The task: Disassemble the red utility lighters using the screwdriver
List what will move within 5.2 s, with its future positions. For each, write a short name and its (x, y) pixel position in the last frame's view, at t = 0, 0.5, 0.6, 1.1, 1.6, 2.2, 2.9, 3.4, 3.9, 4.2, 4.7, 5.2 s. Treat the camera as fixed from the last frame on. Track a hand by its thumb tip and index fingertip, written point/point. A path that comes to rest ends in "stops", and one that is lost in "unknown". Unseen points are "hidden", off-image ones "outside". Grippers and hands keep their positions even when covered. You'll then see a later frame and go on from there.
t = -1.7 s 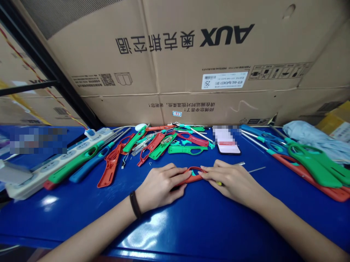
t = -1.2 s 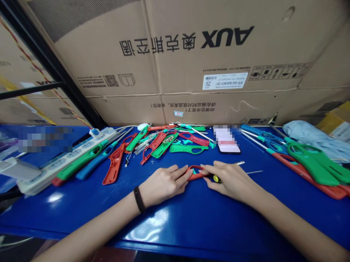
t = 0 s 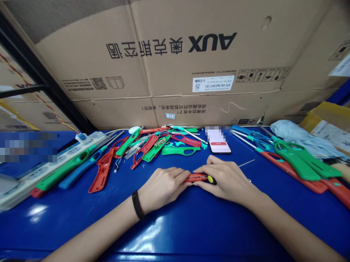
red utility lighter body: (196, 179) (189, 182) (189, 183) (190, 184) (191, 180) (191, 181) (191, 180) (191, 181) (194, 178) (189, 182) stops
red lighter casing half: (194, 176) (186, 179) (186, 180) (187, 183) (185, 178) (186, 177) (186, 177) (188, 178) (191, 177) (186, 182) stops
black and yellow screwdriver: (212, 178) (214, 179) (214, 178) (210, 184) (216, 176) (216, 185) (214, 182) (212, 184) (218, 181) (214, 180) (212, 181) (205, 184)
left hand: (190, 184)/(190, 178) (190, 186)/(193, 179) (189, 188)/(193, 182) (188, 189)/(190, 186) (190, 187)/(188, 180) (190, 185)/(187, 181) (190, 184)/(187, 182) (193, 188)/(195, 173) (189, 185)/(195, 176) (183, 190)/(197, 177) (173, 190)/(187, 180) (169, 194)/(187, 181)
right hand: (198, 181)/(195, 175) (198, 182)/(195, 177) (198, 182)/(194, 178) (197, 185)/(195, 185) (200, 177)/(199, 176) (202, 184)/(198, 185) (202, 179)/(199, 181) (201, 181)/(199, 182) (203, 180)/(199, 179) (201, 178)/(196, 177) (200, 180)/(196, 182) (194, 185)/(195, 182)

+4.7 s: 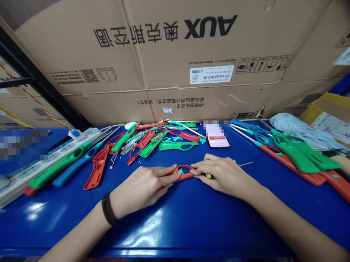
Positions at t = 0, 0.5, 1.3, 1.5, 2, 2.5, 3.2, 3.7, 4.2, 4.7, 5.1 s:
red utility lighter body: (186, 175) (185, 176) (182, 173) (181, 173) (187, 172) (191, 168) (189, 171) (189, 175) (185, 175) (185, 179) (186, 181)
red lighter casing half: (183, 175) (182, 175) (179, 170) (179, 169) (185, 169) (186, 165) (187, 168) (186, 172) (182, 172) (182, 176) (183, 178)
black and yellow screwdriver: (210, 175) (203, 178) (198, 175) (200, 174) (203, 172) (217, 165) (210, 170) (207, 175) (207, 174) (204, 181) (204, 183)
left hand: (170, 186)/(185, 175) (167, 189)/(184, 176) (171, 179)/(178, 168) (173, 178)/(179, 168) (183, 176)/(186, 167) (180, 172)/(185, 165) (181, 174)/(187, 168) (181, 178)/(187, 171) (179, 178)/(178, 174) (183, 182)/(180, 178) (183, 184)/(182, 180)
right hand: (198, 174)/(194, 176) (192, 179)/(193, 177) (187, 174)/(187, 169) (187, 174)/(187, 169) (190, 174)/(188, 166) (204, 168)/(202, 166) (196, 176)/(193, 166) (195, 178)/(200, 179) (192, 180)/(192, 171) (192, 181)/(196, 182) (191, 183)/(198, 184)

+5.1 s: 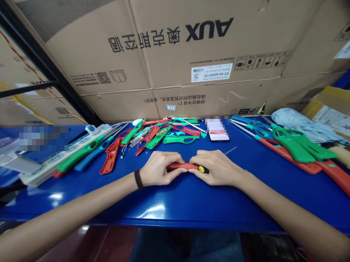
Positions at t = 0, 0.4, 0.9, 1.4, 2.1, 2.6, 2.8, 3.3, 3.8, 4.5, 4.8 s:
red utility lighter body: (187, 167) (187, 169) (183, 168) (185, 169) (180, 171) (181, 168) (183, 166) (184, 168) (186, 166) stops
red lighter casing half: (184, 165) (184, 167) (179, 166) (179, 167) (173, 167) (181, 157) (186, 146) stops
black and yellow screwdriver: (203, 170) (203, 170) (205, 166) (203, 167) (198, 168) (212, 154) (216, 148) (208, 166) stops
left hand: (185, 170)/(183, 167) (184, 172)/(183, 168) (178, 173)/(177, 168) (178, 172)/(182, 168) (173, 175)/(180, 162) (181, 184)/(186, 147) (182, 179)/(182, 165) (181, 183)/(187, 172) (181, 180)/(188, 171) (180, 177)/(187, 169) (180, 177)/(187, 168)
right hand: (192, 169)/(198, 171) (192, 172)/(196, 171) (192, 169)/(190, 163) (193, 171)/(191, 165) (186, 166)/(186, 163) (198, 152)/(198, 152) (204, 145)/(205, 145) (195, 169)/(196, 167) (195, 167)/(195, 168) (196, 164)/(196, 167) (196, 165)/(196, 166)

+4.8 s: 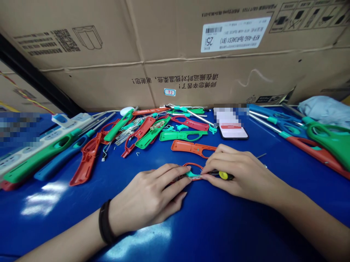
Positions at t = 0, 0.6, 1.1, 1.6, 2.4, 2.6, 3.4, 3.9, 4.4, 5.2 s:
red utility lighter body: (193, 174) (192, 173) (191, 173) (190, 173) (188, 176) (188, 176) (188, 174) (187, 173) (186, 171) (187, 170)
black and yellow screwdriver: (226, 175) (226, 183) (226, 184) (228, 183) (237, 178) (236, 182) (232, 188) (227, 195) (232, 191) (233, 181)
left hand: (183, 194)/(194, 179) (182, 195)/(192, 181) (184, 177)/(188, 178) (180, 177)/(183, 181) (174, 176)/(177, 178) (173, 176)/(177, 177) (173, 173)/(178, 178) (173, 174)/(175, 174) stops
right hand: (207, 175)/(206, 176) (209, 178)/(204, 180) (209, 178)/(203, 181) (211, 178)/(205, 182) (219, 181)/(215, 184) (220, 181)/(216, 187) (217, 183)/(216, 191) (218, 188)/(209, 188) (221, 181)/(205, 176) (222, 175)/(204, 173)

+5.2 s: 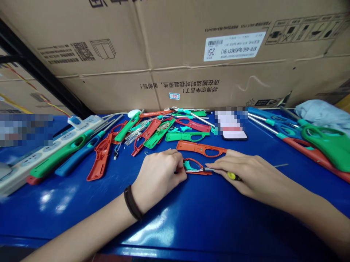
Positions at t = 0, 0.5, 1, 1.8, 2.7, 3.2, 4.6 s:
red utility lighter body: (191, 167) (191, 167) (192, 168) (192, 168) (199, 170) (198, 167) (197, 164)
black and yellow screwdriver: (234, 176) (232, 182) (232, 189) (234, 187) (239, 178) (236, 166) (236, 166)
left hand: (179, 170)/(179, 170) (180, 170)/(179, 171) (180, 171)/(180, 173) (180, 171)/(180, 173) (202, 172)/(204, 170) (202, 168)/(204, 168) (204, 166)/(204, 165)
right hand: (223, 171)/(207, 170) (227, 174)/(207, 169) (231, 176)/(211, 172) (230, 176)/(212, 170) (226, 171)/(211, 167) (220, 167)/(208, 165) (218, 166)/(209, 163)

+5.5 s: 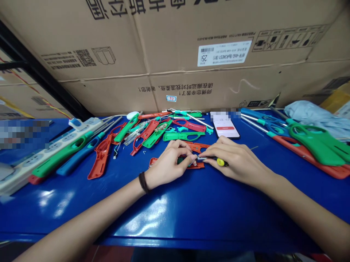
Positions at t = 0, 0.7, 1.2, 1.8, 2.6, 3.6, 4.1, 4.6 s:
red utility lighter body: (192, 164) (191, 165) (192, 163) (191, 163) (190, 161) (187, 164) (187, 165) (180, 161)
black and yellow screwdriver: (223, 162) (225, 162) (225, 164) (223, 164) (222, 161) (219, 170) (217, 177) (216, 172)
left hand: (196, 157)/(195, 164) (195, 159)/(195, 164) (194, 157)/(198, 160) (196, 165)/(196, 162) (196, 164)/(197, 157) (195, 167)/(195, 163) (194, 170)/(197, 164) (189, 158)/(191, 147)
right hand: (208, 159)/(200, 157) (209, 162)/(205, 159) (208, 164)/(202, 161) (207, 163)/(200, 160) (207, 160)/(199, 157) (211, 163)/(196, 163) (212, 167)/(197, 162) (209, 168)/(199, 162)

